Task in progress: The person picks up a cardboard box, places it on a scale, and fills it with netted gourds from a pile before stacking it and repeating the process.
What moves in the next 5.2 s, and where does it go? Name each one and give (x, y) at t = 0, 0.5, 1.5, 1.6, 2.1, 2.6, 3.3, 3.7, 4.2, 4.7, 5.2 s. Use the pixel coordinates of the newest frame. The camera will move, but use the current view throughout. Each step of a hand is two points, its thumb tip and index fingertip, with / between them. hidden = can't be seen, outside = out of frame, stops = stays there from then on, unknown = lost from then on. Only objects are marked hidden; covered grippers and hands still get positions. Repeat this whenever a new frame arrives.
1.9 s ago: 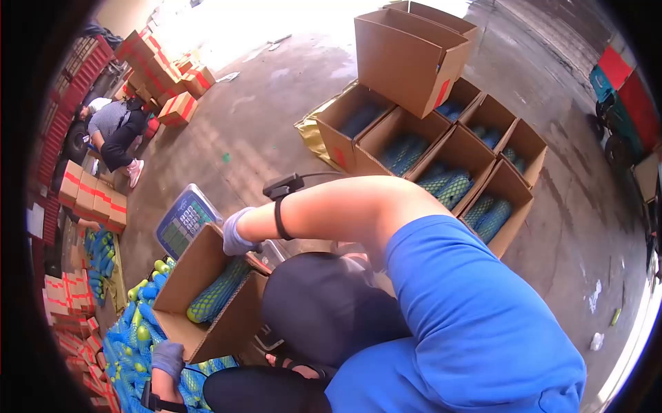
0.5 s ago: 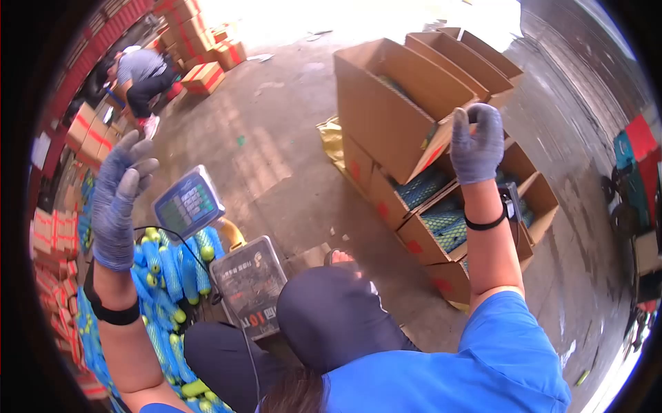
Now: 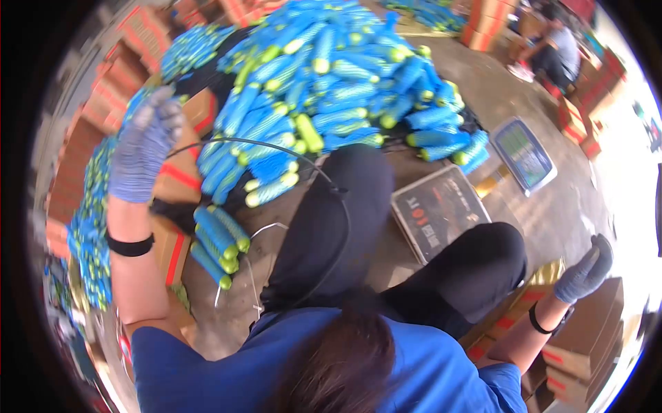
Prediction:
open cardboard box with red tape: (168, 248) (168, 248) (167, 264) (170, 268) (192, 116) (431, 111) (478, 230) (460, 210) stops
green gourd in blue net: hidden hidden hidden hidden hidden (242, 127) (281, 144) (256, 149) (271, 163) (271, 151) (271, 151)
green gourd in blue net: hidden hidden hidden hidden hidden (262, 129) (262, 129) (262, 129) (262, 129) (267, 127) (276, 115)
left hand: (145, 109)/(168, 93) (193, 264)/(194, 263) (153, 239)/(138, 237) (158, 248)/(149, 243) (215, 137)/(217, 132) (369, 116)/(380, 101) (282, 156)/(276, 137) (264, 156)/(258, 141) (279, 172)/(285, 152) (261, 139)/(251, 127) (274, 119)/(280, 117)
right hand: (597, 248)/(598, 239) (497, 97)/(497, 90) (536, 121)/(537, 117) (533, 113)/(534, 112) (347, 62)/(359, 62) (490, 137)/(485, 133) (528, 250)/(530, 241) (532, 179)/(537, 168) (472, 158)/(477, 149) (461, 150)/(463, 143) (419, 133)/(424, 125)

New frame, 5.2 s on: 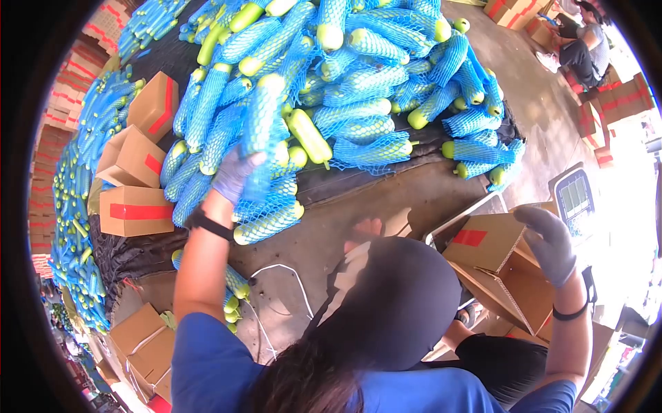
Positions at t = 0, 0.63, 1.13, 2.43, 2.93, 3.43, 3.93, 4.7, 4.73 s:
green gourd in blue net: (261, 129) (601, 262) (499, 255) hidden hidden hidden hidden hidden hidden
green gourd in blue net: (221, 139) (223, 129) (224, 126) hidden hidden hidden hidden (483, 250) (483, 247)
left hand: (262, 153)/(269, 137) (261, 129)/(245, 119) (222, 130)/(203, 117) unknown
right hand: (522, 237)/(524, 211) (589, 282)/(596, 237) (500, 273)/(504, 254) outside/(539, 410) unknown

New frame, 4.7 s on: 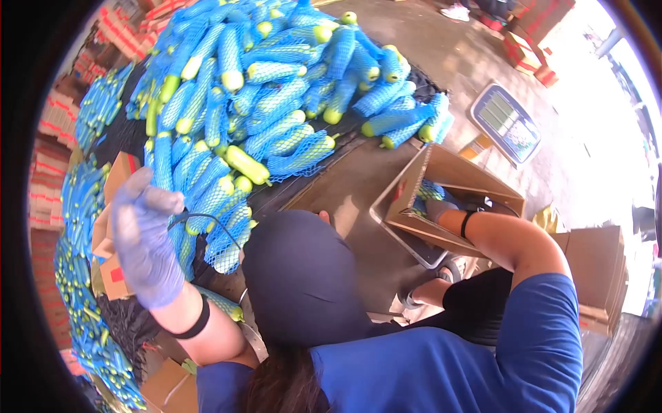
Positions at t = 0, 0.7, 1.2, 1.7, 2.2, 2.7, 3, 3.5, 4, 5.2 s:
green gourd in blue net: (210, 203) (210, 203) (210, 203) (210, 203) (210, 203) (210, 202) (211, 201) (174, 219) (165, 200) (512, 99)
green gourd in blue net: (302, 155) (303, 155) (309, 152) (429, 190) (440, 205) (443, 203) (445, 202) (444, 207) (444, 207) hidden
left hand: (125, 214)/(157, 174) (295, 168)/(294, 152) (295, 170)/(311, 159) (377, 198)/(394, 154) (278, 233)/(279, 234) (222, 207)/(204, 189) (219, 207)/(204, 185) (178, 208)/(158, 201) (153, 199)/(135, 189) (565, 147)/(531, 117)
right hand: (429, 220)/(430, 210) (445, 200)/(437, 183) (436, 163)/(428, 137) (472, 222)/(461, 191) (450, 226)/(453, 201) (443, 216)/(437, 189) (470, 211)/(464, 192) (488, 221)/(483, 202) (491, 215)/(482, 187) (510, 191)/(555, 121)

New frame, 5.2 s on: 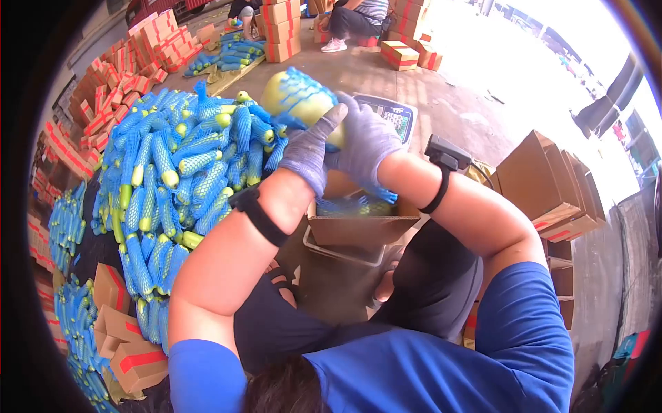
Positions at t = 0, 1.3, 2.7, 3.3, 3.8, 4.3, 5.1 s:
open cardboard box with red tape: (362, 212) (363, 205) (362, 206) (359, 206) (366, 201) stops
green gourd in blue net: (308, 105) (340, 215) (357, 213) (344, 220) (335, 214) (357, 215) (360, 215)
left hand: (333, 108)/(329, 106) (299, 224)/(303, 218) (312, 175)/(293, 188) (313, 197)/(298, 204) (314, 195)/(304, 203) (317, 209)/(314, 206) (309, 195)/(304, 202)
right hand: (326, 159)/(340, 97) (368, 228)/(357, 204) (393, 203)/(387, 196) (377, 228)/(374, 212) (348, 222)/(343, 204) (337, 225)/(330, 208) (322, 226)/(310, 211)

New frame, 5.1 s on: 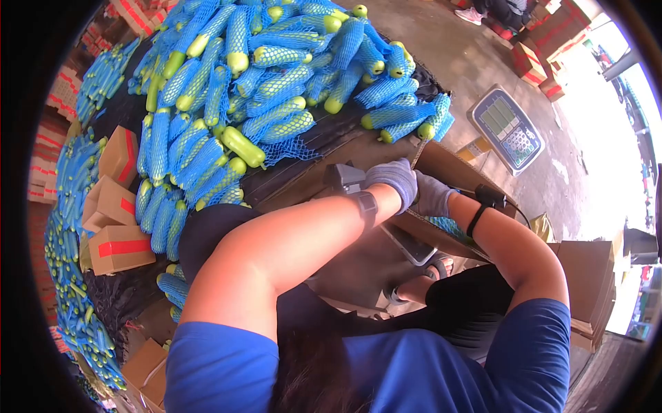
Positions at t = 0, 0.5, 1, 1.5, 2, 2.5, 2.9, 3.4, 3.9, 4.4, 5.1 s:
green gourd in blue net: (447, 222) (501, 172) (357, 101) (288, 172) (278, 171) stops
green gourd in blue net: (201, 163) (201, 163) (201, 163) (201, 163) (201, 163) (201, 163) (201, 163) (201, 163) (205, 168) (211, 147) (458, 182)
left hand: (411, 171)/(398, 173) (397, 185)/(384, 160) (343, 163)/(332, 117) (283, 196)/(272, 182) (245, 226)/(223, 205) (236, 237)/(222, 222) (210, 208)/(201, 208) (169, 164)/(148, 166) (210, 173)/(197, 156) (215, 155)/(215, 135) (422, 126)/(411, 101)
right hand: (401, 208)/(396, 184) (540, 149)/(533, 116) (400, 55)/(400, 50) (452, 123)/(446, 113) (451, 126)/(445, 117) (472, 136)/(467, 124) (508, 155)/(501, 145) (503, 148)/(499, 143) (487, 144)/(482, 139) (480, 147)/(476, 138) (472, 223)/(473, 197)

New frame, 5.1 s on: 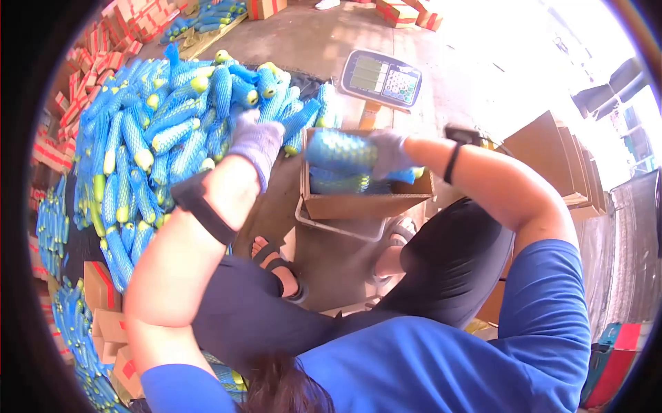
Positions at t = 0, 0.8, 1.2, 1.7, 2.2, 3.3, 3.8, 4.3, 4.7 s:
open cardboard box with red tape: (367, 181) (367, 181) (367, 181) (367, 181) (367, 181) (357, 176) (355, 175) (369, 166) (372, 173)
green gourd in blue net: (346, 152) (353, 190) (350, 191) (354, 186) (319, 155) (211, 209) stops
left hand: (278, 129)/(264, 115) (279, 139)/(261, 123) (281, 144)/(262, 129) (278, 156)/(264, 147) (314, 166)/(338, 126) (210, 224)/(196, 214) (189, 250)/(174, 244) (161, 315)/(159, 322) (134, 270)/(118, 286)
right hand: (377, 178)/(368, 156) (376, 188)/(370, 179) (379, 194)/(379, 185) (383, 197)/(381, 187) (368, 181)/(342, 171) (330, 181)/(336, 176) (324, 177)/(333, 175) (348, 159)/(354, 156) (347, 151)/(351, 146)

